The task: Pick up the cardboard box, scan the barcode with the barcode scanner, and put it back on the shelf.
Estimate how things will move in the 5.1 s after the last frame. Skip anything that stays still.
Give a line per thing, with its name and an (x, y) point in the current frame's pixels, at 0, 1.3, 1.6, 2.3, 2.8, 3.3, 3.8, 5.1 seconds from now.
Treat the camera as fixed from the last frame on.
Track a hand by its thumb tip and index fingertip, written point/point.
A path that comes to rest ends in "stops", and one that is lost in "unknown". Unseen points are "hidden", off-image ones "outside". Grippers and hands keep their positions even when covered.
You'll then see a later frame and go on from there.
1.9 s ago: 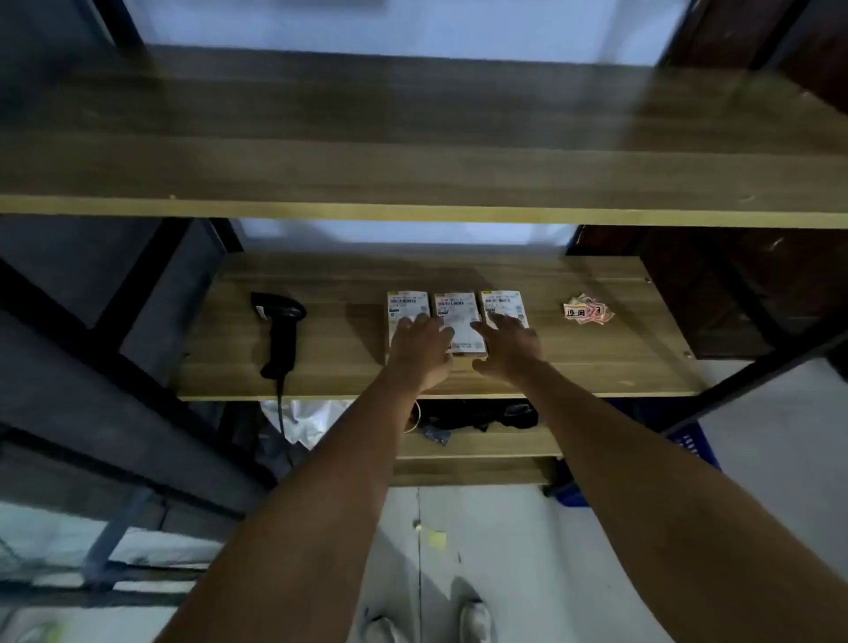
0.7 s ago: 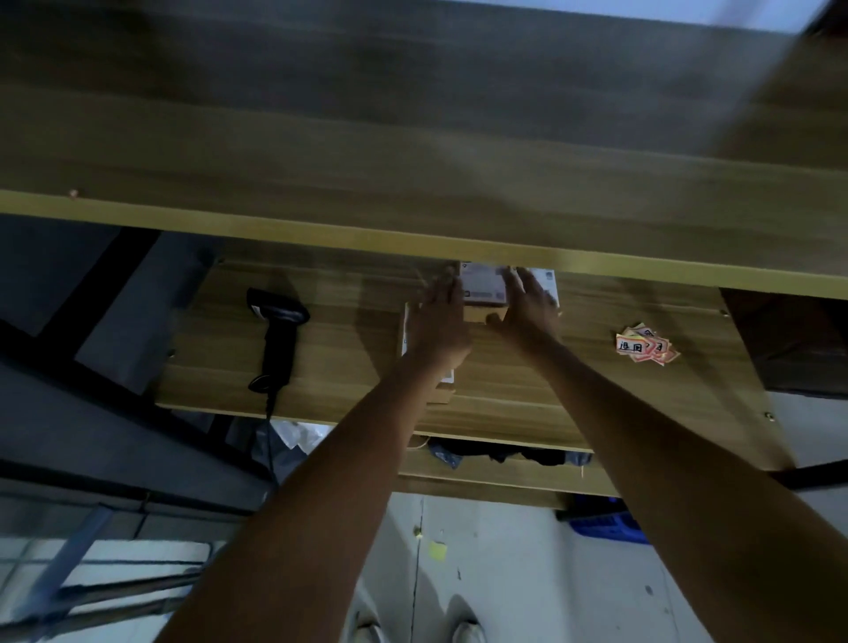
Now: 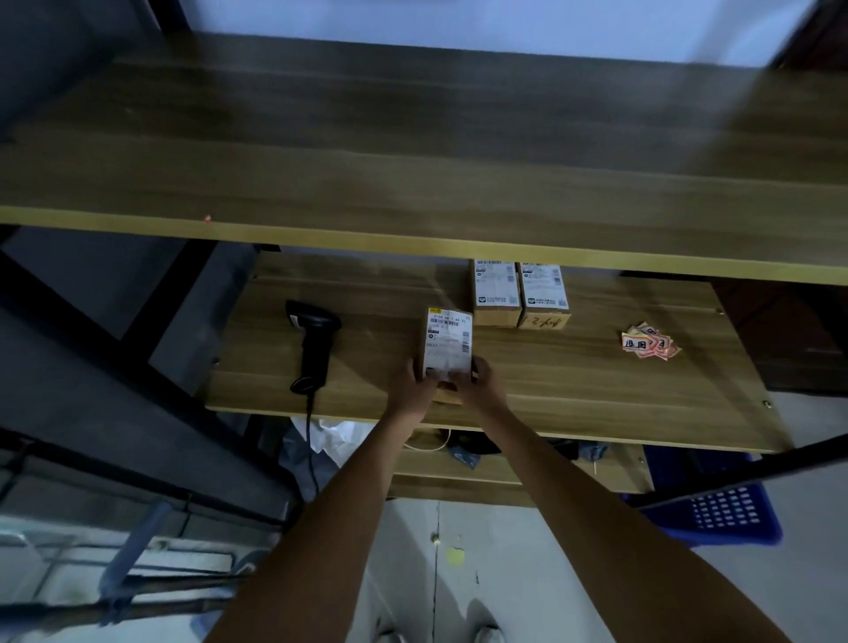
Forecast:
small cardboard box with white shipping label: (448, 349) (239, 370) (296, 365) (397, 382) (393, 389) (389, 392) (392, 392) (271, 395)
black corded barcode scanner: (315, 341) (335, 350) (394, 362) (420, 412) (413, 418) (408, 421) (407, 420) (336, 336)
left hand: (442, 369)/(427, 363) (263, 399)/(254, 383) (322, 391)/(310, 374) (410, 421)/(404, 408) (395, 413)/(395, 411) (399, 422)/(392, 412) (393, 412)/(393, 401) (279, 425)/(273, 403)
right hand: (448, 369)/(454, 358) (316, 362)/(321, 364) (373, 376)/(379, 372) (391, 434)/(398, 431) (381, 439)/(391, 440) (378, 445)/(387, 446) (375, 441)/(387, 446) (333, 339)/(349, 330)

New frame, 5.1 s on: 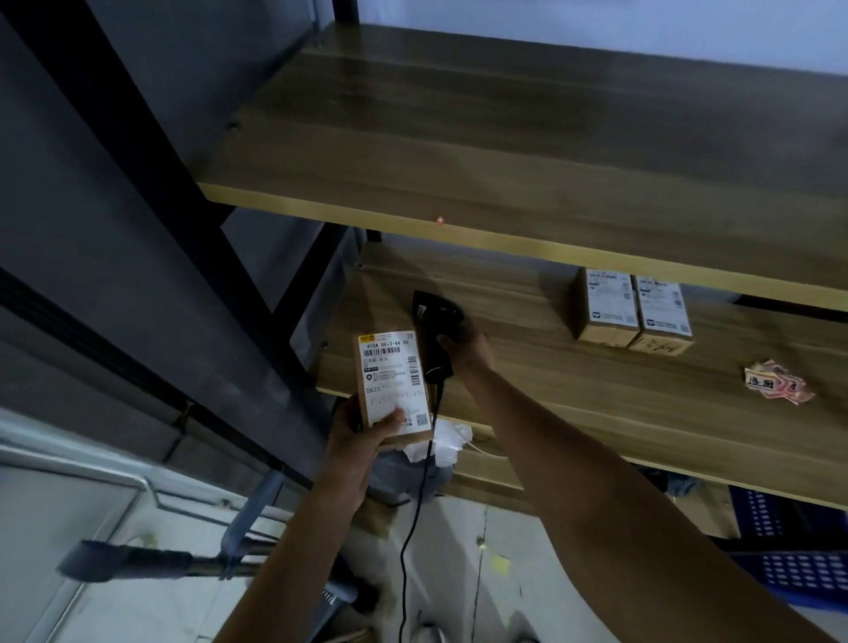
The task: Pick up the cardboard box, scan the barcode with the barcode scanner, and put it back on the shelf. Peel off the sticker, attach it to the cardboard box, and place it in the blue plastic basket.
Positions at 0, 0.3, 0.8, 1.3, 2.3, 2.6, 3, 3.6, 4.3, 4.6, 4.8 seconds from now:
small cardboard box with white shipping label: (394, 387) (417, 381) (580, 376) (644, 386) (631, 384) (656, 396) (647, 392) stops
red-bordered sticker with black characters: hidden hidden hidden hidden hidden (774, 384) (774, 384) (765, 383) (774, 404) (779, 422) (784, 425)
left hand: (407, 420)/(391, 395) (430, 411)/(415, 392) (601, 393)/(580, 385) (668, 412)/(648, 404) (660, 408)/(630, 402) (691, 378)/(661, 354) (747, 393)/(737, 392) (747, 373)/(734, 368) (753, 400)/(753, 399) (759, 423)/(765, 422) (764, 427)/(775, 426)
right hand: (437, 337)/(450, 329) (451, 334)/(455, 336) (591, 391)/(592, 380) (663, 400)/(654, 397) (650, 395)/(641, 399) (719, 393)/(719, 395) (798, 422)/(791, 388) (773, 423)/(766, 389) (798, 407)/(793, 384) (788, 422)/(784, 416) (771, 425)/(776, 420)

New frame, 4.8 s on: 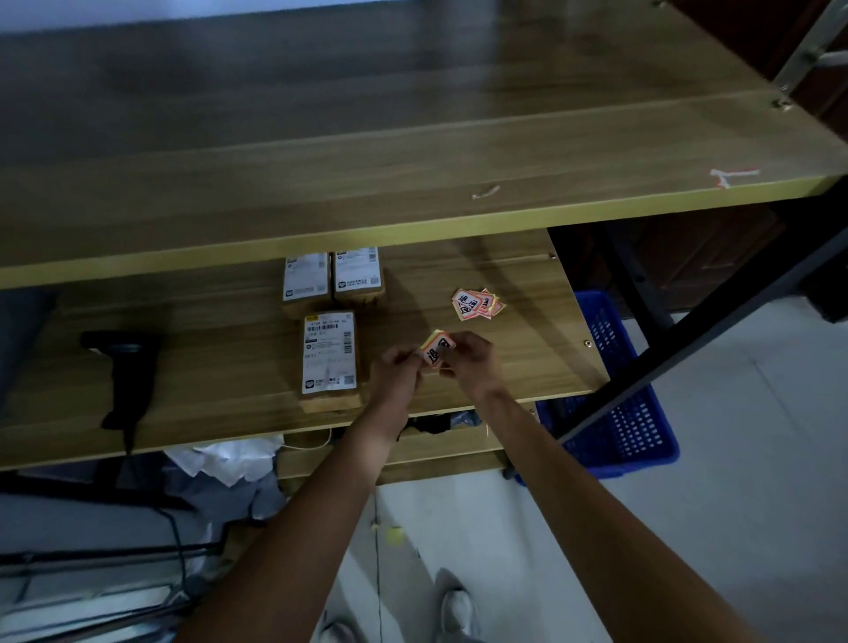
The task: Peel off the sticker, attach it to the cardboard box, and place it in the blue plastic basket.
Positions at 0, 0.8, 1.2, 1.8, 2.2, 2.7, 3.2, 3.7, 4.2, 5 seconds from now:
red-bordered sticker with black characters: (437, 349) (413, 379) (418, 376) (420, 373) (409, 377) (411, 380) (417, 383) (432, 382) (439, 384) (452, 381)
red-bordered sticker with black characters: (446, 359) (438, 360) (475, 302) stops
left hand: (421, 356)/(427, 352) (397, 384)/(398, 384) (399, 379)/(401, 379) (416, 392)/(413, 388) (414, 395)/(417, 390) (410, 395)/(413, 389) (415, 396)/(419, 392) (419, 390)/(429, 385) stops
right hand: (439, 350)/(438, 345) (448, 350)/(450, 353) (484, 288)/(481, 284) (418, 387)/(418, 384) (418, 390)/(416, 386) (419, 394)/(417, 386) (429, 388)/(424, 387) (442, 383)/(439, 384) (453, 381)/(444, 381) (465, 373)/(461, 375)

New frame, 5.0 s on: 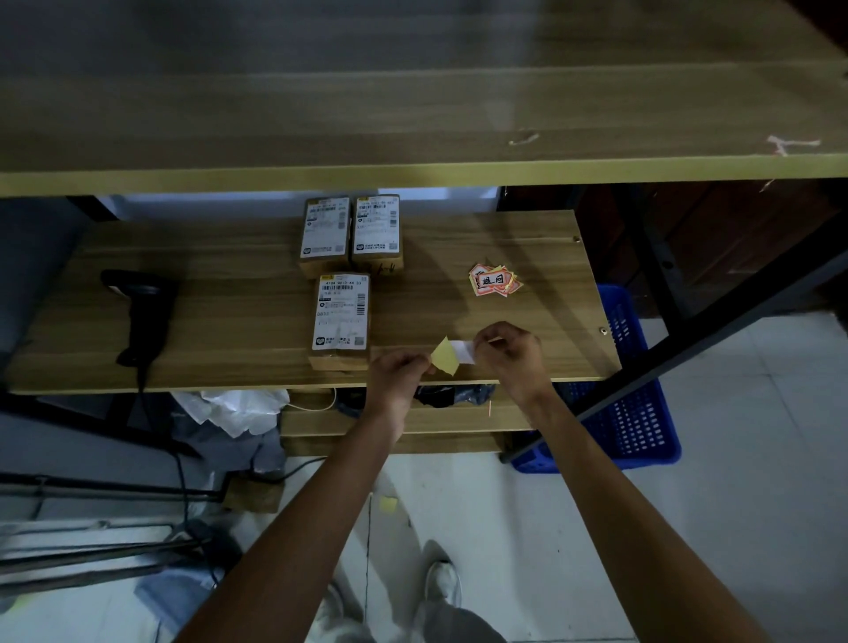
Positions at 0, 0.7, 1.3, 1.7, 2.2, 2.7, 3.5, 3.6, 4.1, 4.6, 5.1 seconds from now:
red-bordered sticker with black characters: (462, 351) (509, 332) (540, 356) (543, 350) (531, 359) (502, 348) (372, 330) (347, 325) (343, 309) (349, 278) (357, 280)
yellow sticker backing paper: (444, 357) (428, 353) (494, 337) (489, 309) (495, 321) (483, 343) stops
left hand: (427, 359)/(436, 358) (417, 358)/(424, 355) (477, 324)/(479, 330) (473, 310)/(470, 305) (480, 344)/(490, 326) (467, 335)/(471, 329) (356, 326)/(353, 331) (340, 323)/(342, 329) (329, 306)/(328, 308) (341, 277)/(335, 284) (346, 283)/(338, 286)
right hand: (476, 345)/(472, 347) (520, 328)/(514, 329) (554, 356)/(547, 356) (555, 351)/(549, 351) (545, 355)/(538, 357) (514, 348)/(506, 351) (382, 316)/(378, 326) (355, 321)/(366, 327) (358, 312)/(361, 308) (364, 276)/(373, 272) (370, 283)/(376, 281)

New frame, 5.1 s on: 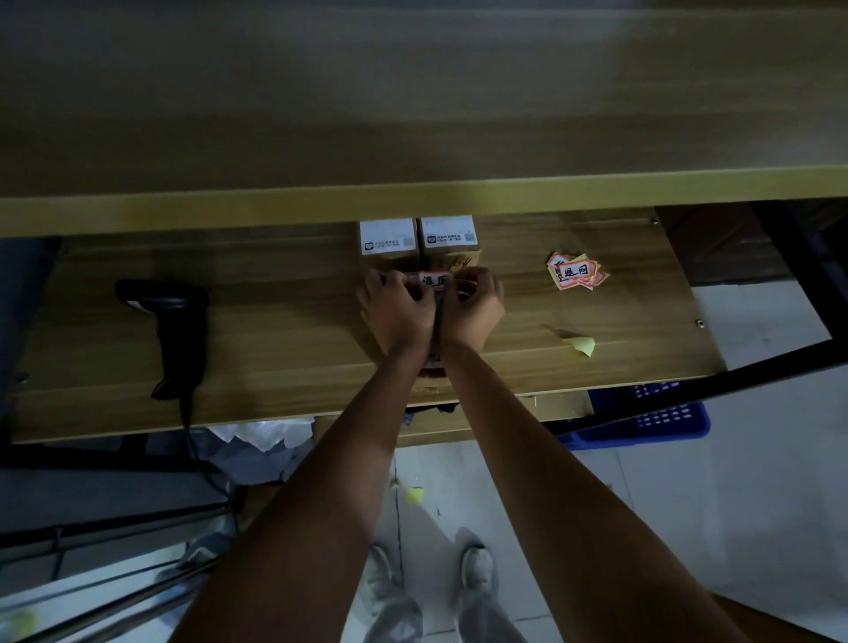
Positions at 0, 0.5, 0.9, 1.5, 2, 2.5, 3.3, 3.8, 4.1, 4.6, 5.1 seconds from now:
small cardboard box with white shipping label: (431, 325) (427, 328) (403, 385) stops
red-bordered sticker with black characters: (433, 280) (432, 284) (424, 304) (411, 335) (403, 334) stops
left hand: (421, 285)/(408, 286) (420, 286)/(385, 276) (388, 321)/(356, 320) (390, 322)/(355, 320) (380, 324)/(360, 321) (394, 326)/(362, 322) (378, 321)/(358, 322) (380, 326)/(359, 321) (388, 323)/(356, 321) (377, 326)/(354, 319) (390, 326)/(363, 324)
right hand: (450, 283)/(457, 281) (447, 282)/(451, 280) (409, 323)/(409, 330) (406, 326)/(404, 333) (420, 324)/(407, 333) (415, 323)/(406, 331) (422, 324)/(407, 343) (428, 324)/(412, 339) (403, 325)/(401, 336) (418, 324)/(407, 333) (413, 326)/(408, 330)

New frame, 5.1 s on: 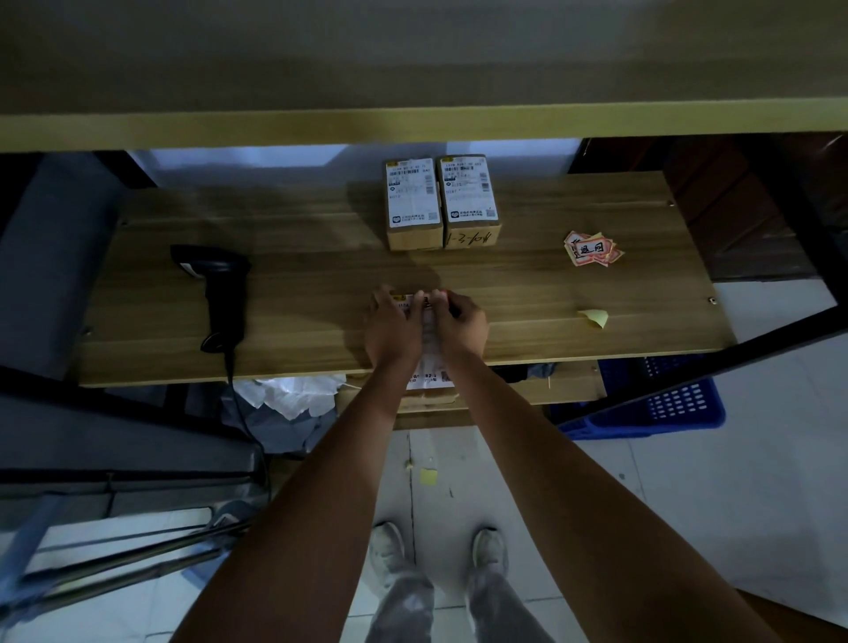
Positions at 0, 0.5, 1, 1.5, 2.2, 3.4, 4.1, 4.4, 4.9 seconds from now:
small cardboard box with white shipping label: (428, 345) (428, 345) (428, 342) (421, 306) (501, 323) outside outside (828, 356) (739, 356)
red-bordered sticker with black characters: (429, 300) (430, 300) (431, 301) (433, 255) (523, 276) outside outside outside (756, 329)
left hand: (417, 292)/(391, 291) (414, 290)/(388, 290) (410, 289)/(390, 290) (411, 303)/(417, 303) (495, 325)/(489, 321) outside (847, 376)/(820, 373) (822, 355)/(795, 355) (728, 361)/(714, 358)
right hand: (438, 292)/(433, 297) (439, 292)/(430, 304) (438, 318)/(435, 330) (433, 304)/(437, 290) (518, 329)/(531, 307) outside outside outside (749, 365)/(751, 359)

